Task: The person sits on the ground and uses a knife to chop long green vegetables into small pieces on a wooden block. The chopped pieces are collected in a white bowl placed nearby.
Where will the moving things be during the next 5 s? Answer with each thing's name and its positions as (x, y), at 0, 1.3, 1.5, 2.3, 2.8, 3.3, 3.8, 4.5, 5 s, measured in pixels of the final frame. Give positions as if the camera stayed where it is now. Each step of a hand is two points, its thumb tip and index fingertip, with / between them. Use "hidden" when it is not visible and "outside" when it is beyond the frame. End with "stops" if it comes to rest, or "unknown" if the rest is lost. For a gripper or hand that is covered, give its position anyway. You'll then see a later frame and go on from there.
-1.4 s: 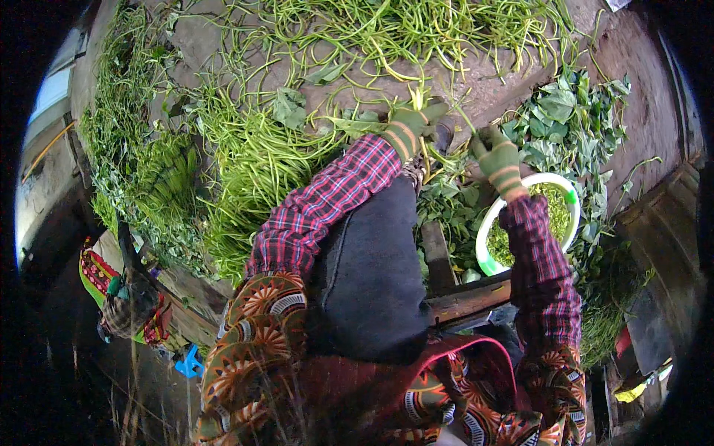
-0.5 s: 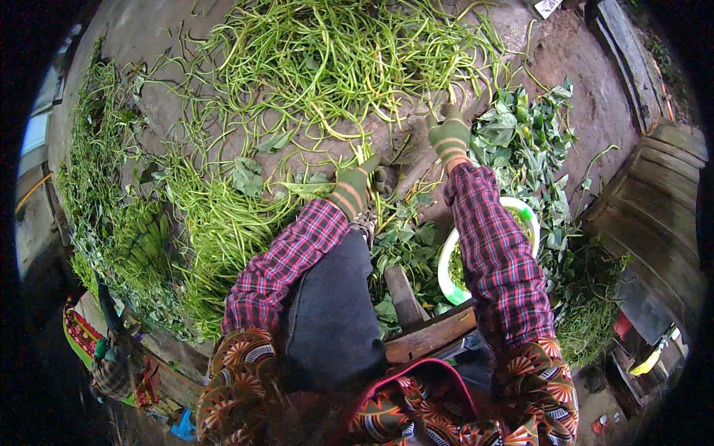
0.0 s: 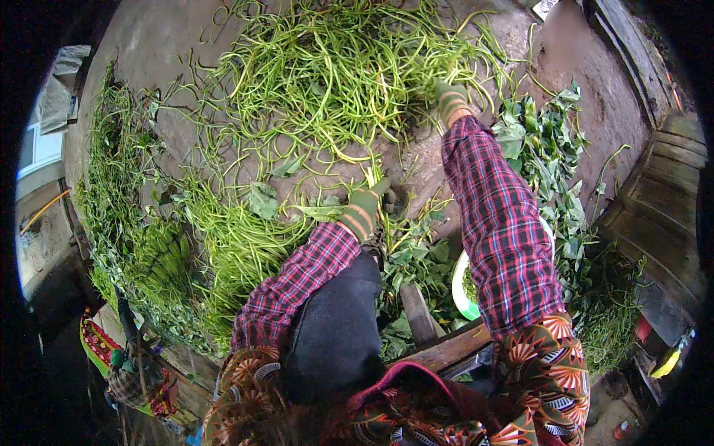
bunch of long green stems: (375, 192) (379, 200) (385, 204) (390, 207) (391, 212) (385, 213) (382, 214) (384, 209) (383, 205)
left hand: (385, 178)/(389, 189) (387, 176)/(401, 179) (385, 177)/(397, 181) (406, 185)/(410, 191) (409, 193)/(419, 199) (397, 186)/(399, 195) (389, 184)/(390, 191) (402, 188)/(408, 193) (390, 185)/(398, 185)
right hand: (430, 79)/(448, 87) (422, 235)/(421, 220) (420, 243)/(417, 228) (462, 191)/(459, 185) (425, 207)/(418, 202) (434, 219)/(425, 219) (421, 199)/(437, 181) (412, 215)/(422, 197) (404, 222)/(412, 205)

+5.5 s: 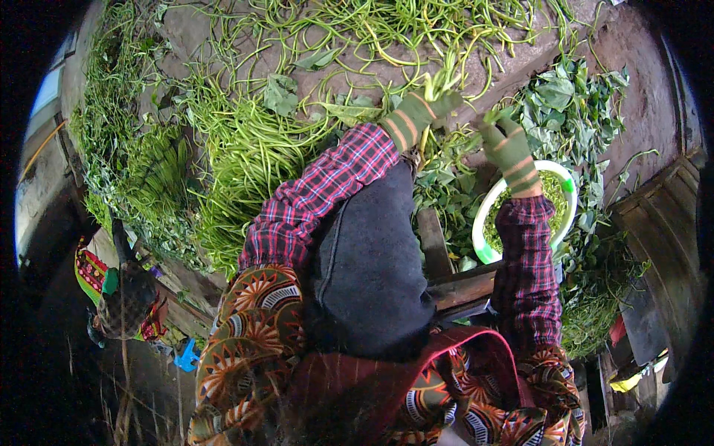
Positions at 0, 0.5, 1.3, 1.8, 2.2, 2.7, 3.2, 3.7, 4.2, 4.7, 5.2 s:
bunch of long green stems: (433, 108) (416, 116) (424, 108) (426, 109) (427, 127) (394, 114) (398, 111) (397, 104) (399, 114) (401, 114) (414, 103)
left hand: (458, 90)/(455, 92) (439, 99)/(432, 107) (440, 91)/(447, 95) (442, 96)/(448, 103) (448, 107)/(445, 118) (402, 90)/(403, 98) (406, 85)/(411, 97) (405, 83)/(417, 91) (390, 84)/(403, 85) (400, 106)/(409, 91) (420, 82)/(428, 93)
right hand: (482, 133)/(484, 121) (469, 78)/(476, 79) (449, 124)/(452, 109) (446, 137)/(449, 125) (490, 98)/(490, 83) (419, 68)/(447, 58) (457, 76)/(466, 67) (434, 85)/(438, 80) (401, 38)/(411, 36) (442, 122)/(441, 117) (433, 146)/(437, 140)

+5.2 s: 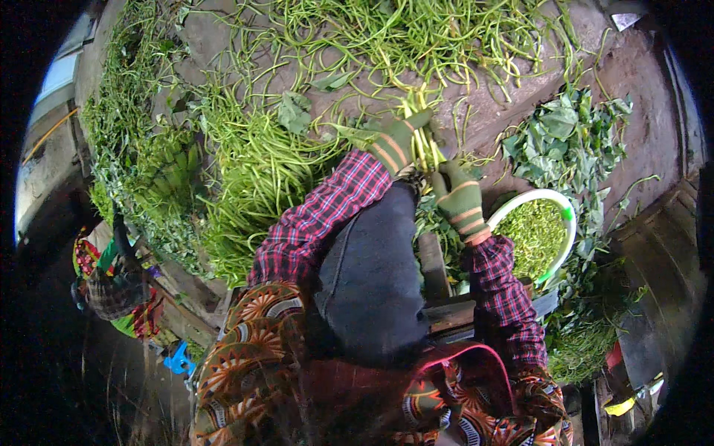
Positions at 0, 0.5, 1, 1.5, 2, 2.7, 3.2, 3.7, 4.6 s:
bunch of long green stems: (421, 132) (420, 140) (419, 139) (423, 147) (424, 149) (424, 138) (422, 145) (419, 134) (415, 143)
left hand: (427, 112)/(434, 122) (428, 122)/(434, 134) (428, 116)/(438, 124) (430, 125)/(441, 130) (438, 135)/(441, 138) (436, 125)/(440, 126) (433, 130)/(440, 129) (427, 123)/(434, 122) (419, 122)/(428, 125)
right hand: (436, 174)/(441, 168) (496, 79)/(511, 67) (441, 149)/(446, 140) (447, 183)/(451, 172) (461, 89)/(478, 89) (444, 132)/(446, 129) (470, 103)/(466, 89) (439, 141)/(442, 134) (466, 121)/(467, 112)

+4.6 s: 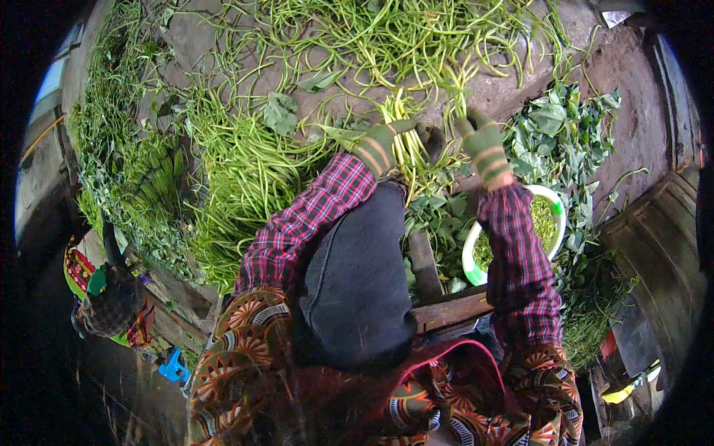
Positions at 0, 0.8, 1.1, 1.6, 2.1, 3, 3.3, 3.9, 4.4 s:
bunch of long green stems: (406, 140) (418, 135) (420, 145) (422, 144) (423, 142) (433, 152) (420, 147) (398, 132) (403, 137)
left hand: (410, 119)/(419, 122) (429, 131)/(437, 118) (432, 137)/(440, 137) (434, 134)/(440, 127) (438, 133)/(441, 121) (445, 162)/(442, 140) (437, 160)/(436, 153) (407, 121)/(409, 121) (409, 112)/(417, 118)
right hand: (458, 119)/(459, 110) (434, 169)/(442, 160) (478, 131)/(480, 113) (458, 125)/(459, 119) (446, 133)/(446, 126) (433, 125)/(450, 104) (435, 107)/(434, 93) (423, 64)/(445, 62) (506, 89)/(491, 90)

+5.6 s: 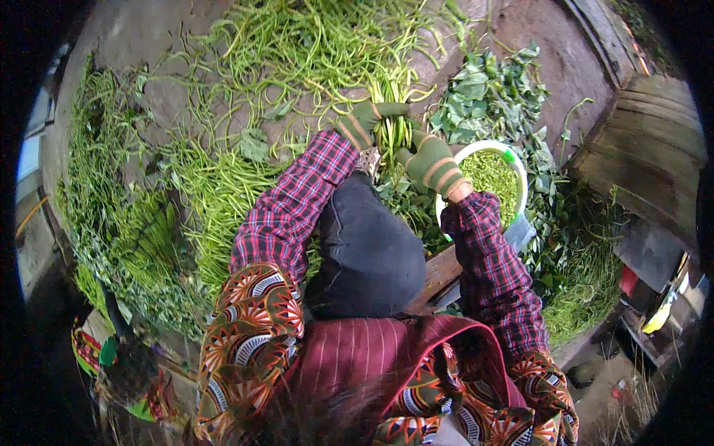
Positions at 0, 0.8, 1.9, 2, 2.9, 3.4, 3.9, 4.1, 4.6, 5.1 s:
bunch of long green stems: (392, 116) (513, 220) (480, 230) (474, 225) (464, 227) (481, 231) (469, 227) (464, 225) (463, 188) (450, 180)
steel cleaver: (518, 235) (518, 235) (518, 235) (518, 235) (518, 235) (518, 235) (518, 235) (518, 235) (503, 214) (538, 228)
left hand: (400, 109)/(409, 112) (515, 242)/(517, 224) (499, 217)/(496, 221) (493, 218)/(489, 222) (485, 229)/(483, 229) (475, 243)/(479, 228) (447, 238)/(449, 230) (455, 237)/(453, 221) (461, 201)/(457, 188) (443, 189)/(441, 177)
right hand: (401, 152)/(407, 143) (520, 241)/(519, 232) (495, 223)/(485, 214) (490, 223)/(483, 216) (469, 227)/(462, 223) (475, 246)/(474, 229) (477, 226)/(479, 215) (477, 219)/(473, 210) (454, 233)/(475, 228) (497, 245)/(506, 240)

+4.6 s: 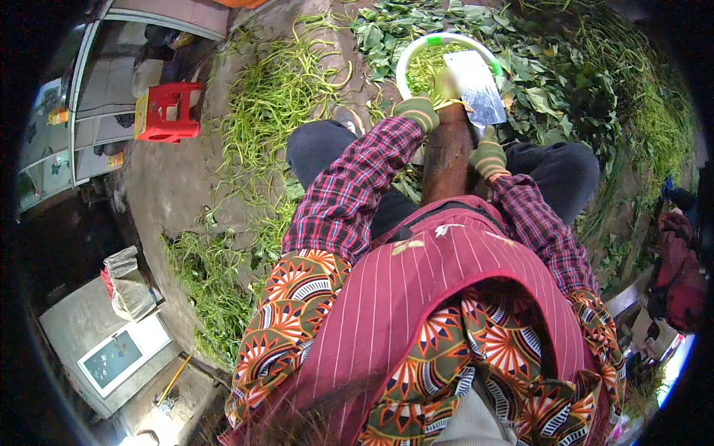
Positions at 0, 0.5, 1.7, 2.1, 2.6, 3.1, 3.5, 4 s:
bunch of long green stems: (424, 105) (427, 110) (432, 113) stops
steel cleaver: (476, 88) (491, 59) (450, 70) (445, 62) (460, 53) (450, 87) (455, 95) (441, 69)
right hand: (474, 149)/(490, 128) (498, 120)/(507, 107) (471, 120)/(477, 110) (465, 113)/(473, 106) (485, 107)/(489, 91) (484, 119)/(482, 105) (485, 116)/(487, 106) (478, 103)/(476, 89)

